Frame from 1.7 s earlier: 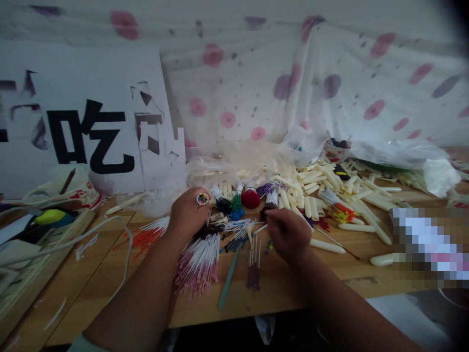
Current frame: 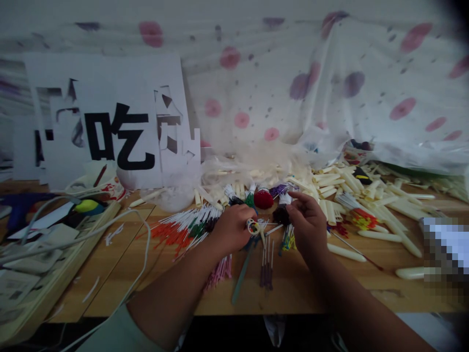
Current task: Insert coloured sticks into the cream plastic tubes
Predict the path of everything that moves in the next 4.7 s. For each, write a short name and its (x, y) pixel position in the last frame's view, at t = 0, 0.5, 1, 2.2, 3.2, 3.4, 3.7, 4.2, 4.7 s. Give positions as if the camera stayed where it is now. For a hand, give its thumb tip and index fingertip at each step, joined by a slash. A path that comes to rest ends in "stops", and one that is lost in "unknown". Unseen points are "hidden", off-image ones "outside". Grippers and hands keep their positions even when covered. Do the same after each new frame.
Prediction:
cream slotted plastic tube: (253, 227) (293, 268) (268, 242) (222, 203) (223, 202) (222, 202) (226, 204) (229, 207) (233, 212)
left hand: (252, 226)/(255, 226) (289, 265)/(289, 260) (269, 238)/(275, 238) (223, 203)/(230, 200) (224, 201)/(230, 200) (224, 202)/(230, 200) (226, 203)/(232, 202) (229, 206)/(235, 205) (232, 210)/(239, 208)
right hand: (288, 205)/(289, 194) (286, 207)/(287, 198) (286, 208)/(285, 200) (275, 215)/(271, 210) (257, 232)/(250, 228) (264, 223)/(257, 222) (278, 215)/(271, 216) (279, 216)/(271, 219) (307, 215)/(301, 212)

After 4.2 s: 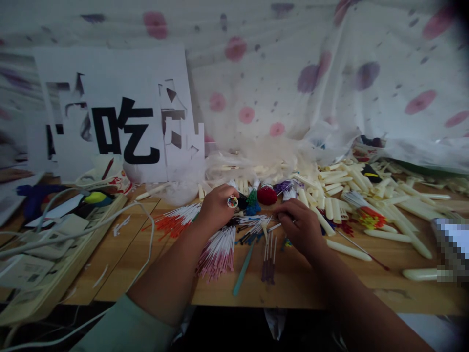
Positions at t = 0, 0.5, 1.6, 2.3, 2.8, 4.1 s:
cream slotted plastic tube: (232, 202) (236, 207) (249, 218) (249, 220) (249, 219) (263, 218)
smooth cream plastic tube: (349, 251) (349, 251) (349, 251) (349, 251) (349, 251) (341, 244)
left hand: (232, 202)/(239, 201) (235, 205)/(242, 204) (252, 216)/(256, 217) (252, 216)/(256, 218) (256, 216)/(258, 217) (257, 217)/(262, 213)
right hand: (282, 213)/(274, 216) (311, 212)/(305, 210) (304, 268)/(295, 256) (306, 263)/(301, 255) (305, 263)/(300, 255) (341, 232)/(337, 229)

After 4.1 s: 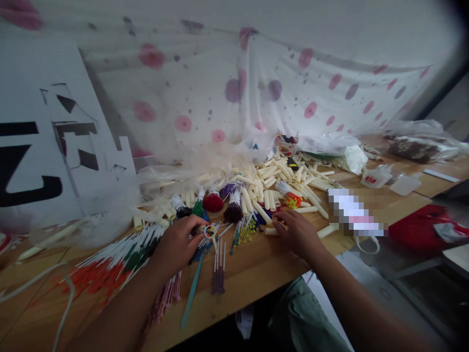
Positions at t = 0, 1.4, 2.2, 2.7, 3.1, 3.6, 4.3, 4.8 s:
cream slotted plastic tube: (207, 231) (205, 229) (207, 229) (204, 230) (206, 229) (205, 225) (197, 233) (196, 230)
blue-tipped stick: hidden hidden hidden hidden hidden (218, 212) (207, 216) (219, 199)
smooth cream plastic tube: (274, 232) (274, 238) (255, 250) stops
left hand: (201, 232)/(206, 226) (197, 232)/(204, 226) (197, 232)/(204, 227) (196, 231)/(204, 225) (195, 232)/(202, 226) (206, 242)/(209, 233) (204, 240)/(209, 234) (196, 226)/(197, 220)
right hand: (274, 221)/(273, 219) (285, 241)/(275, 235) (276, 224)/(272, 221) (268, 216)/(269, 217) (275, 217)/(277, 222) (228, 218)/(230, 222) (210, 218)/(200, 214) (242, 197)/(241, 193)

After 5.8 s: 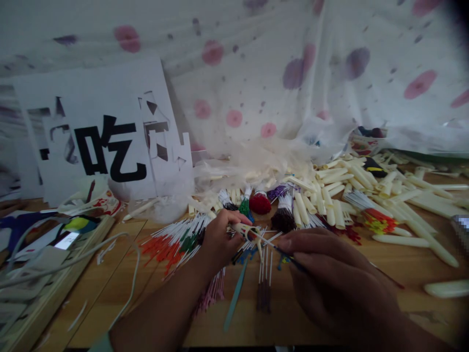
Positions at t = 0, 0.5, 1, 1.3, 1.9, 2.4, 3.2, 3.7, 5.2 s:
cream slotted plastic tube: (244, 231) (245, 235) (244, 229) (244, 226) (244, 221) (236, 209) (211, 213) (221, 218) (235, 232)
blue-tipped stick: (278, 250) (274, 251) (256, 232) (255, 228) hidden hidden hidden hidden hidden
small cream tube cap: hidden hidden hidden hidden hidden hidden hidden (251, 220) (240, 234)
left hand: (251, 232)/(238, 227) (251, 233)/(246, 221) (239, 234)/(246, 219) (240, 233)/(242, 220) (241, 225)/(239, 217) (233, 214)/(234, 212) (228, 211)/(220, 223) (235, 215)/(226, 227) (244, 228)/(245, 232)
right hand: (291, 277)/(290, 257) (287, 270)/(287, 264) (267, 236)/(259, 232) (264, 231)/(262, 229) (263, 224)/(256, 225) (267, 233)/(251, 217) (314, 269)/(303, 258) (252, 224)/(248, 218) (248, 238)/(243, 236)

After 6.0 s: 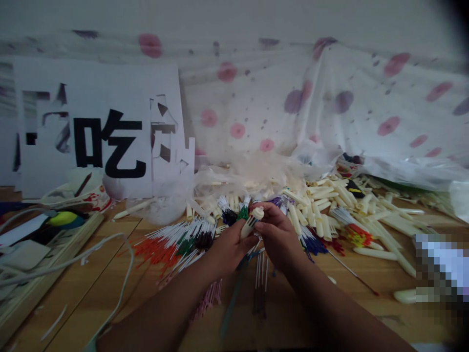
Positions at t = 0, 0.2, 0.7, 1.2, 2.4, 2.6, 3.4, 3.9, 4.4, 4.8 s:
cream slotted plastic tube: (250, 224) (253, 223) (248, 225) (249, 221) (224, 179) stops
cream slotted plastic tube: hidden hidden hidden hidden hidden hidden hidden (377, 188) (184, 179) (135, 166)
left hand: (260, 235)/(258, 231) (261, 234)/(258, 233) (256, 235)/(253, 243) (238, 225)/(234, 226) (218, 206)/(218, 205) (235, 218)/(231, 222) (236, 217)/(231, 222) (237, 217)/(235, 211) (192, 187)/(195, 193) (142, 172)/(149, 183)
right hand: (256, 226)/(255, 211) (254, 231)/(257, 214) (262, 219)/(252, 202) (264, 201)/(266, 206) (325, 236)/(324, 237) (376, 266)/(369, 261) (397, 243)/(384, 238) (369, 197)/(373, 190) (221, 224)/(216, 225) (170, 236)/(168, 238)

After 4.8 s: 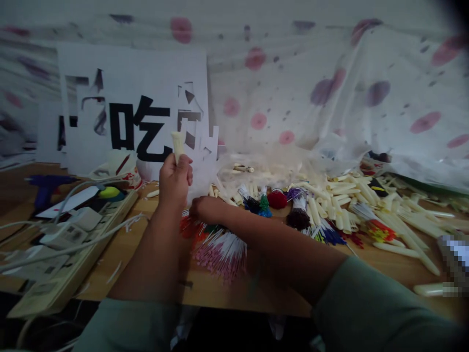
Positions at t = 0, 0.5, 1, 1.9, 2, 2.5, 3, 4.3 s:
cream slotted plastic tube: (178, 147) (168, 157) (253, 193) (262, 217) (264, 218) (264, 217) (267, 216) (262, 202)
orange-tipped stick: hidden hidden (268, 201) (306, 220) (304, 219) (300, 215) (298, 216) (270, 202)
left hand: (184, 152)/(188, 163) (189, 161)/(185, 170) (268, 204)/(263, 204) (268, 216)/(267, 216) (269, 215)/(268, 216) (272, 220)/(268, 217) (265, 215)/(269, 216) (266, 207)/(255, 203)
right hand: (197, 215)/(194, 216) (211, 207)/(210, 209) (269, 202)/(270, 202) (325, 244)/(324, 226) (314, 238)/(310, 223) (318, 227)/(311, 218) (310, 232)/(310, 221) (280, 206)/(272, 205)

